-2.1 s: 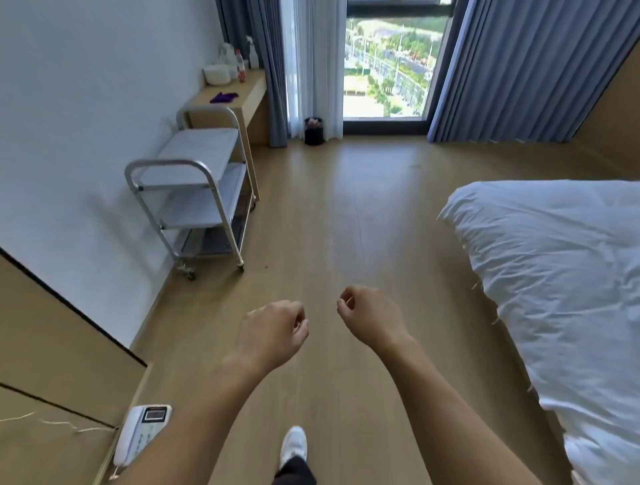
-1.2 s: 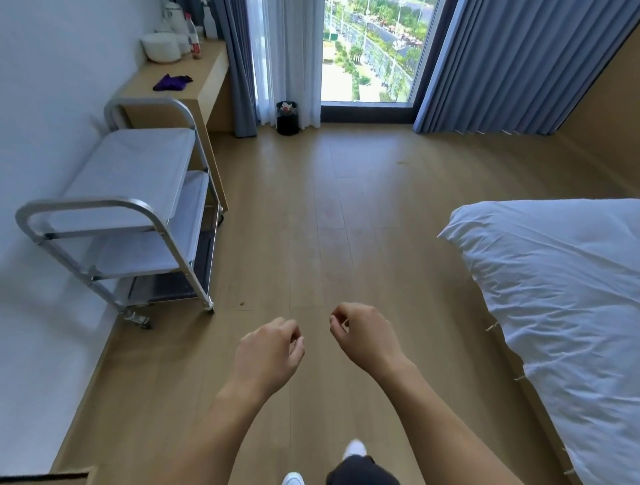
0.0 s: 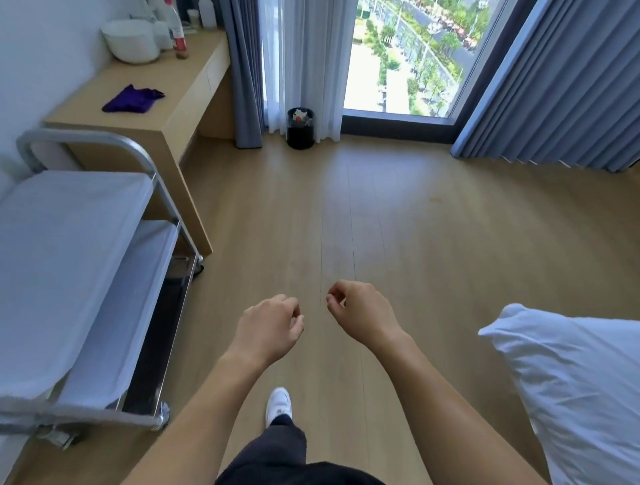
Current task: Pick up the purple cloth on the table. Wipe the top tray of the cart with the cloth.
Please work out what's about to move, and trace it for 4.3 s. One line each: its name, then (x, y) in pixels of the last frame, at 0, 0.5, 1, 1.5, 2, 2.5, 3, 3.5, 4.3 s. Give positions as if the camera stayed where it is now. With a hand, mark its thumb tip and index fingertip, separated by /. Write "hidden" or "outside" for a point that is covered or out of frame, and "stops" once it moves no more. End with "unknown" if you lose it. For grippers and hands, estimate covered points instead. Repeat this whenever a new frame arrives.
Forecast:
purple cloth: (132, 100) (132, 100) (132, 100) (132, 100) (132, 100) (132, 100) (132, 100) (137, 105) (135, 116)
left hand: (302, 311)/(296, 314) (293, 191)/(288, 196) (305, 116)/(301, 122) (279, 99)/(278, 104) (203, 67)/(202, 72) (152, 68)/(155, 72) (130, 88)/(133, 93) (133, 94)/(136, 99) (154, 126)/(158, 133)
right hand: (330, 296)/(329, 299) (316, 191)/(315, 197) (321, 115)/(319, 121) (292, 93)/(292, 99) (214, 58)/(215, 64) (159, 57)/(159, 63) (129, 82)/(121, 84) (140, 106)/(127, 106) (140, 119)/(127, 116)

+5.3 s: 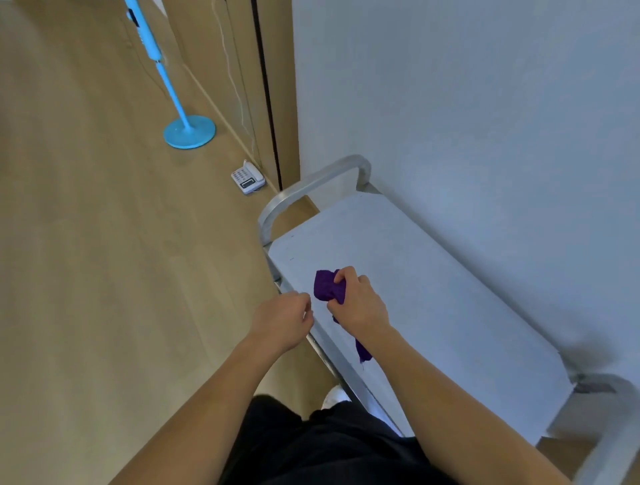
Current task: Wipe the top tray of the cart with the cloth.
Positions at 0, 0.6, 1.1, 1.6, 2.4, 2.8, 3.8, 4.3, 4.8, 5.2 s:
purple cloth: (337, 295) (335, 265) (332, 274) (331, 273) (343, 276) (320, 265) (363, 228) (376, 222) (358, 228) (379, 237)
left hand: (309, 304)/(307, 308) (320, 250)/(317, 253) (326, 265)/(328, 260) (318, 267)/(325, 262) (274, 260)/(287, 252) (267, 263)/(282, 257) (291, 264)/(301, 247) (307, 259)/(316, 243) stops
right hand: (335, 300)/(340, 280) (326, 263)/(342, 250) (338, 288)/(350, 284) (343, 292)/(347, 279) (323, 266)/(340, 258) (299, 265)/(309, 254) (344, 224)/(357, 215) (362, 216)/(371, 209) (342, 223)/(351, 215) (360, 229)/(373, 221)

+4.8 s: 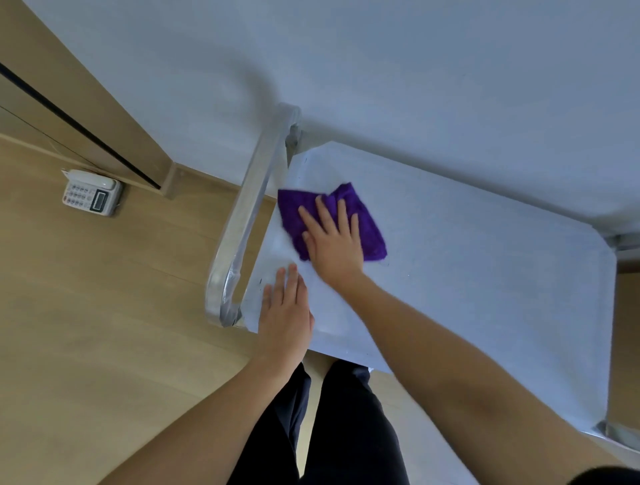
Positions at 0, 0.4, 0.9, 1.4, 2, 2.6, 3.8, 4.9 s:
purple cloth: (331, 224) (363, 220) (370, 257) (391, 301) (392, 326) (470, 353) (590, 357) (559, 328)
left hand: (300, 313)/(294, 280) (302, 316)/(296, 281) (301, 313)/(294, 283) (303, 315)/(296, 281) (303, 319)/(298, 281) (413, 368)/(422, 333) (468, 389)/(480, 354) (460, 343)/(476, 319)
right hand: (308, 233)/(308, 209) (334, 224)/(341, 200) (344, 261)/(349, 238) (362, 303)/(371, 277) (363, 330)/(371, 299) (447, 357)/(454, 327) (568, 358)/(579, 332) (544, 337)/(550, 311)

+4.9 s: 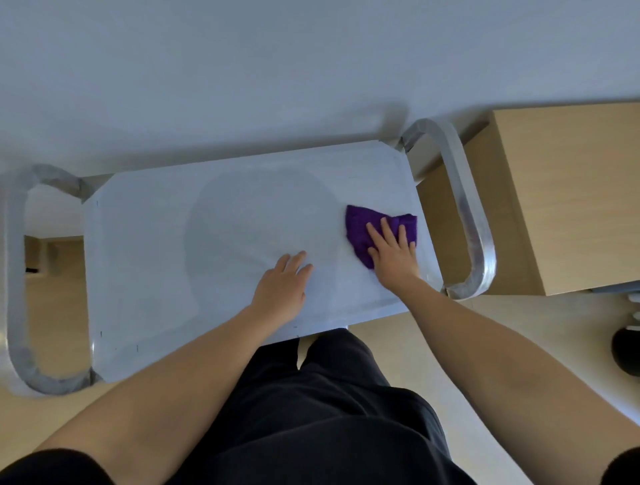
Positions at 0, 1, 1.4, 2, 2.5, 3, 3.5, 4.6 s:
purple cloth: (381, 235) (362, 193) (349, 210) (349, 216) (366, 171) (387, 242) (373, 213) (325, 207)
left hand: (299, 286)/(308, 260) (331, 271)/(323, 243) (330, 274)/(326, 244) (334, 276)/(328, 245) (334, 274)/(327, 242) (334, 272)/(326, 243) (335, 273)/(328, 241) (234, 296)/(232, 276)
right hand: (372, 247)/(371, 224) (355, 210)/(346, 187) (340, 232)/(327, 209) (340, 231)/(331, 209) (355, 188)/(355, 165) (376, 261)/(378, 233) (360, 224)/(360, 200) (310, 217)/(309, 196)

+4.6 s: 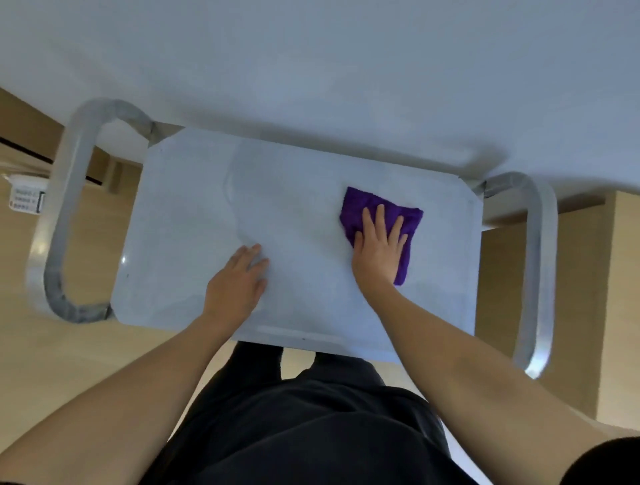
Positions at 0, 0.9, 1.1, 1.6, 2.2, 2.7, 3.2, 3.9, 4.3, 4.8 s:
purple cloth: (380, 229) (263, 249) (343, 240) (332, 223) (310, 194) (272, 184) (335, 175) (293, 190) (384, 192) (427, 204)
left hand: (259, 287)/(264, 266) (220, 290)/(222, 263) (226, 283)/(227, 259) (248, 269)/(252, 242) (254, 269)/(261, 239) (256, 263)/(263, 236) (255, 260)/(263, 234) (260, 262)/(268, 235) (269, 257)/(279, 234) (338, 282)/(345, 260)
right hand: (361, 234)/(367, 211) (255, 267)/(252, 239) (332, 249)/(341, 228) (331, 236)/(333, 212) (304, 206)/(308, 180) (253, 197)/(250, 171) (315, 175)/(323, 153) (275, 201)/(278, 174) (377, 202)/(383, 180) (430, 224)/(423, 196)

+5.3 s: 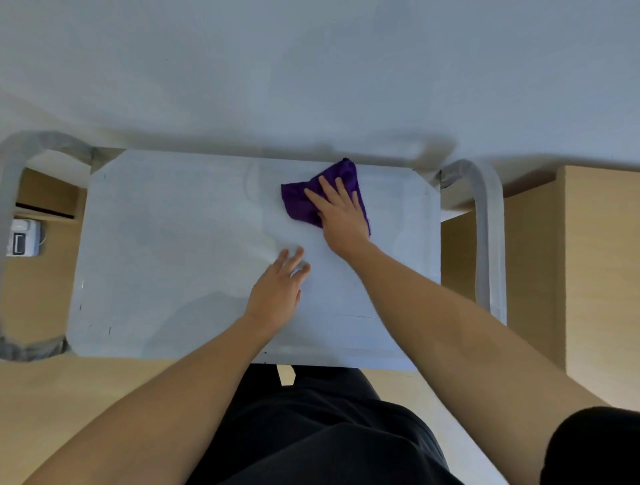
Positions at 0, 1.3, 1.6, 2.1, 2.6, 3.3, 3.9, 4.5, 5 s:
purple cloth: (327, 197) (305, 216) (170, 218) (197, 195) (239, 181) (162, 171) (238, 182) (359, 211) (388, 187)
left hand: (294, 293)/(303, 270) (173, 282)/(178, 252) (131, 275)/(128, 243) (128, 272)/(127, 243) (129, 273)/(127, 244) (131, 280)/(126, 249) (152, 281)/(154, 253) (252, 296)/(262, 271) (298, 308)/(304, 273)
right hand: (328, 214)/(310, 185) (287, 221)/(296, 195) (160, 234)/(153, 204) (181, 198)/(182, 168) (224, 183)/(232, 155) (155, 180)/(141, 143) (239, 197)/(233, 168) (357, 233)/(362, 195) (373, 187)/(379, 166)

